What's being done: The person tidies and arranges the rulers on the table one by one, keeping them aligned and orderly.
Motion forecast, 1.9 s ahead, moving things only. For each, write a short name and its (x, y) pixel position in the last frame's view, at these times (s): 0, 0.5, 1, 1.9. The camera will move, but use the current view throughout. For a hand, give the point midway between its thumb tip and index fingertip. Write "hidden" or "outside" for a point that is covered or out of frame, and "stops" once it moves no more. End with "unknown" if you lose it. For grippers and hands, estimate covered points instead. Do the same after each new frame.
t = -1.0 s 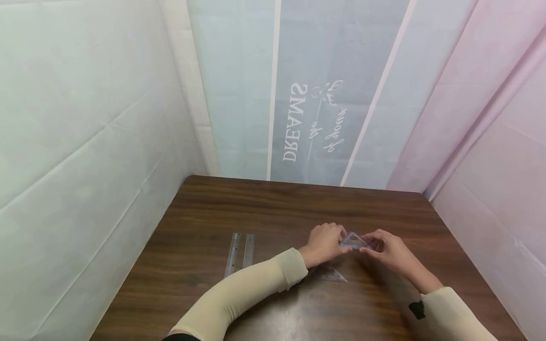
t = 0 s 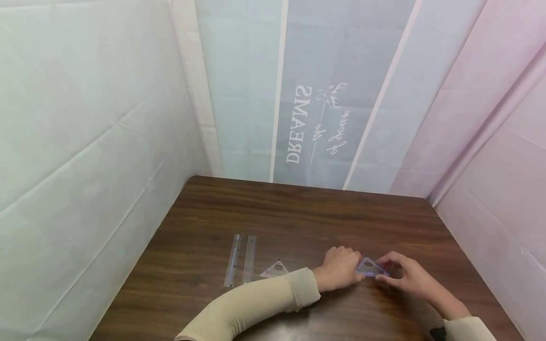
left hand: (367, 275) (369, 283) stops

